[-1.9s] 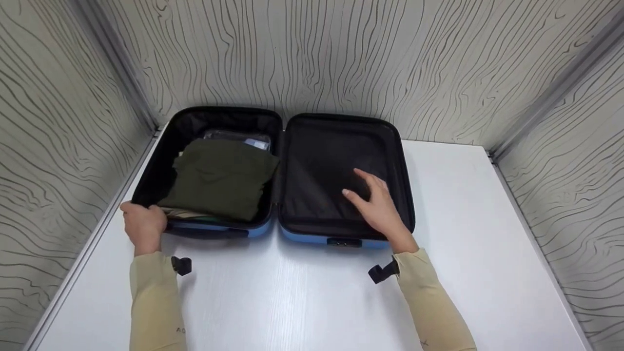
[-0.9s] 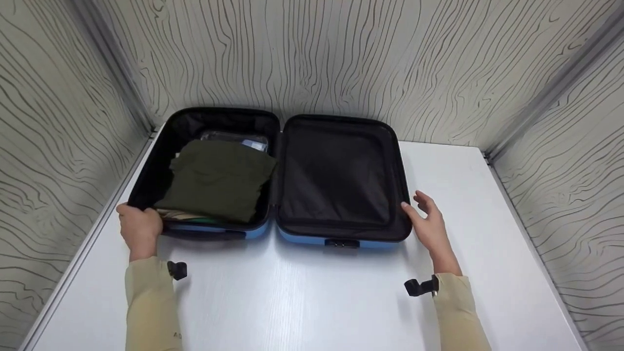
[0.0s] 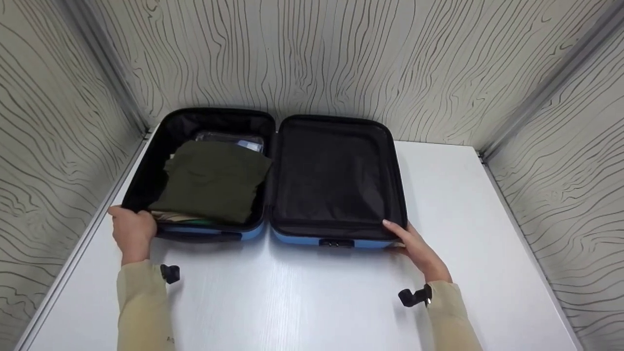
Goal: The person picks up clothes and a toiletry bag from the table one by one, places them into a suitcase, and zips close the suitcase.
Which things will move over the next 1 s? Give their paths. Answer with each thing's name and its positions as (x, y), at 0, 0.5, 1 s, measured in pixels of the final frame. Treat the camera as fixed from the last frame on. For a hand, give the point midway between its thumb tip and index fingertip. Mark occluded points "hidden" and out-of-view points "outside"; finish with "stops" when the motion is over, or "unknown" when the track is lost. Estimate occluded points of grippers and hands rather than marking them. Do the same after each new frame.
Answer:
right hand: (396, 224) (398, 223) (411, 223)

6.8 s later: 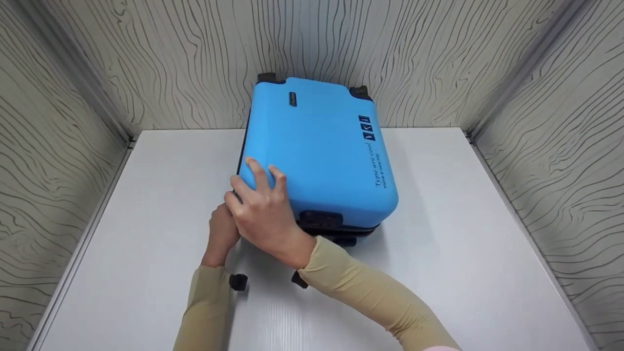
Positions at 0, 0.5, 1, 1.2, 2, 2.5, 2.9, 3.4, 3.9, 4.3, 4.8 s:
blue hard-shell suitcase: (316, 159) (306, 165) stops
left hand: (253, 216) (245, 217) (248, 218) (245, 215) (231, 191) (281, 199) (321, 211) (333, 210) stops
right hand: (246, 204) (233, 227) (230, 230) (251, 213) (388, 178) (385, 204) (383, 211) (382, 215) (387, 232) (388, 244) (374, 259)

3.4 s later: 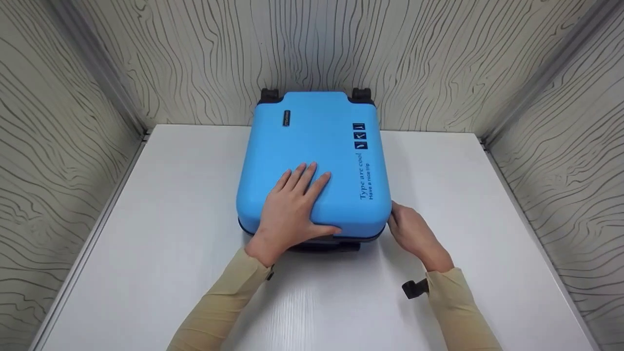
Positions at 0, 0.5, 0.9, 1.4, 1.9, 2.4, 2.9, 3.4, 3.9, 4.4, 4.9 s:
blue hard-shell suitcase: (314, 167) (314, 167) (314, 167) (314, 167) (314, 167) (314, 167) (314, 167) (314, 166) (323, 173) (333, 186) (331, 187)
right hand: (391, 219) (395, 236) (396, 249) (381, 263) (359, 268) (332, 267) (299, 256) (294, 257) (311, 275) (327, 295) (348, 284)

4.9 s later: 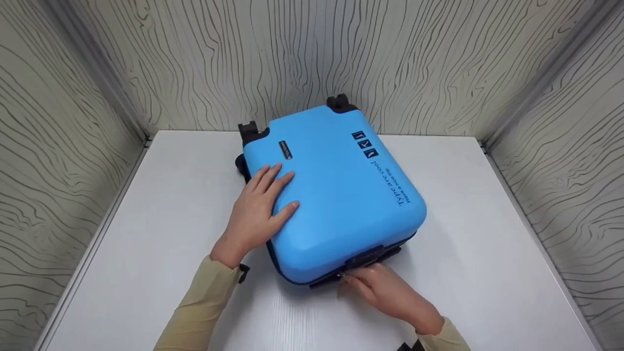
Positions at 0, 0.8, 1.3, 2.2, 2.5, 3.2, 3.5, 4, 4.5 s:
blue hard-shell suitcase: (331, 192) (324, 179) (320, 168) (319, 162) stops
left hand: (301, 196) (331, 210) (345, 206) (341, 193) stops
right hand: (349, 289) (396, 241) (405, 205) (404, 191) (402, 204) (403, 233) (397, 240) (385, 245) (359, 247)

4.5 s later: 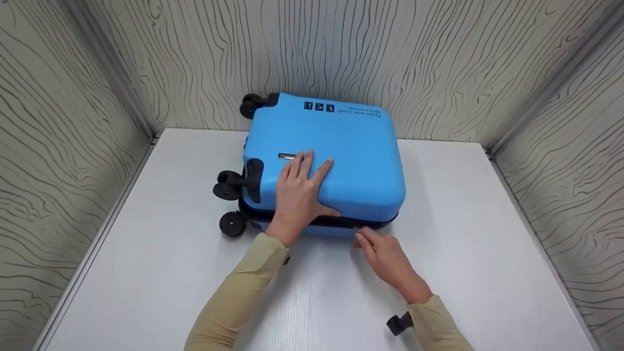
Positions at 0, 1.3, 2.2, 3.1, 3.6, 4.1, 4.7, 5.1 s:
blue hard-shell suitcase: (322, 164) (324, 165) (340, 182) (333, 180) (322, 177) (320, 167) stops
left hand: (344, 195) (332, 196) (281, 176) (294, 194) (315, 215) (341, 206) (345, 202) (345, 201)
right hand: (363, 249) (308, 239) (353, 264) (379, 242) (394, 212) (394, 192) (395, 208) (396, 229)

